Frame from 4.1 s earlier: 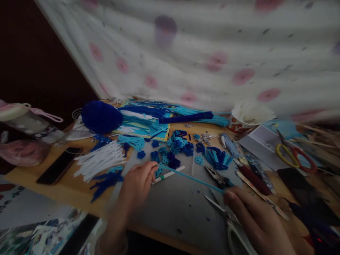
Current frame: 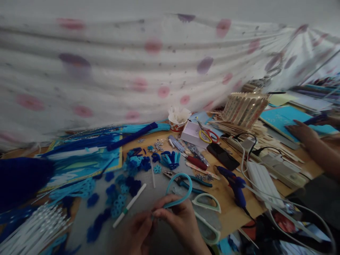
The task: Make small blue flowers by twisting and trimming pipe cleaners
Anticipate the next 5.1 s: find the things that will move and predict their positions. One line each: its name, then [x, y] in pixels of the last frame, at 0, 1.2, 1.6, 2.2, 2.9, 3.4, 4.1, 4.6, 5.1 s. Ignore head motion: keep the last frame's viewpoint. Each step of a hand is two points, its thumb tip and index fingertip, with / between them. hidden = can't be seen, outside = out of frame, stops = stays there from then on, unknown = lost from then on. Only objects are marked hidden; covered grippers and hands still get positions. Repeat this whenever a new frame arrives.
light blue pipe cleaner: [186, 176] [183, 177] [173, 187] [170, 187] [170, 188] [170, 190] [164, 192] [166, 195] [168, 201]
right hand: [151, 212]/[154, 210] [176, 185]/[170, 187] [182, 176]/[177, 175] [183, 172]/[179, 170] [179, 173]/[179, 167] [183, 177]/[182, 170] [177, 182]/[182, 176] [178, 185]/[182, 180] [180, 191]/[185, 186]

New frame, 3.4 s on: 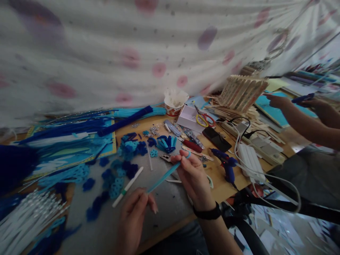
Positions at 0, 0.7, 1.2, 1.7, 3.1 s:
light blue pipe cleaner: [170, 172] [164, 174] [166, 176] [168, 181] [174, 192]
left hand: [148, 192]/[153, 208] [141, 190]/[142, 188] [151, 184]/[151, 183] [149, 193]/[146, 189] [152, 209]/[146, 201]
right hand: [184, 159]/[182, 152] [178, 164]/[182, 158] [179, 167]/[183, 162] [180, 173]/[185, 167] [190, 183]/[190, 172]

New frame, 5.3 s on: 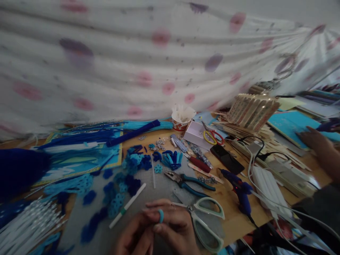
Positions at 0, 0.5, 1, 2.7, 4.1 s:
light blue pipe cleaner: [161, 215] [158, 219] [151, 207] [152, 214] [158, 194]
right hand: [156, 230]/[149, 217] [157, 234]/[148, 216] [148, 227]/[149, 207] [148, 214]/[146, 197] [147, 230]/[155, 193]

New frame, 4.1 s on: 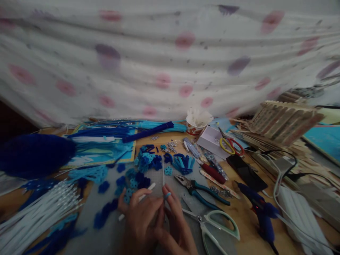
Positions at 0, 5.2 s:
light blue pipe cleaner: [167, 196] [166, 223]
right hand: [154, 231]/[165, 195] [163, 249]/[152, 220]

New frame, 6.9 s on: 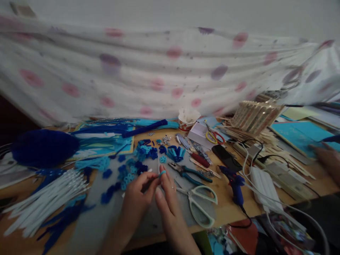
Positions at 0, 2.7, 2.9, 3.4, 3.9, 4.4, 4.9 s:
light blue pipe cleaner: [163, 173] [162, 167] [161, 167] [159, 166] [156, 170] [158, 171] [155, 179]
left hand: [159, 181]/[160, 181] [155, 172]/[161, 170] [153, 173]/[161, 168] [153, 170]/[158, 169] [150, 175]/[154, 172] [153, 176]/[157, 177] [150, 182]/[152, 190]

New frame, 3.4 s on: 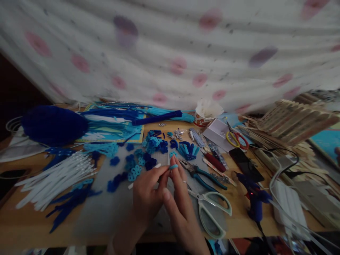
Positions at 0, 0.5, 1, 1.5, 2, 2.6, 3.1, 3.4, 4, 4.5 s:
light blue pipe cleaner: [174, 167] [169, 170] [172, 173] [166, 178] [175, 185] [175, 193] [176, 191] [176, 192] [177, 188] [181, 182]
left hand: [167, 171]/[172, 170] [163, 175]/[168, 173] [167, 179]/[171, 180] [160, 181]/[162, 191] [176, 187]/[172, 190] [177, 197]/[176, 201] [175, 198]/[176, 199] [179, 201]/[174, 201] [175, 192]/[175, 196] [179, 188]/[179, 193]
right hand: [162, 193]/[172, 164] [151, 201]/[163, 168] [163, 195]/[165, 170] [160, 196]/[161, 181] [179, 183]/[177, 185] [178, 184]/[184, 199] [179, 183]/[183, 195] [182, 183]/[178, 191] [179, 181]/[177, 191] [179, 184]/[180, 180]

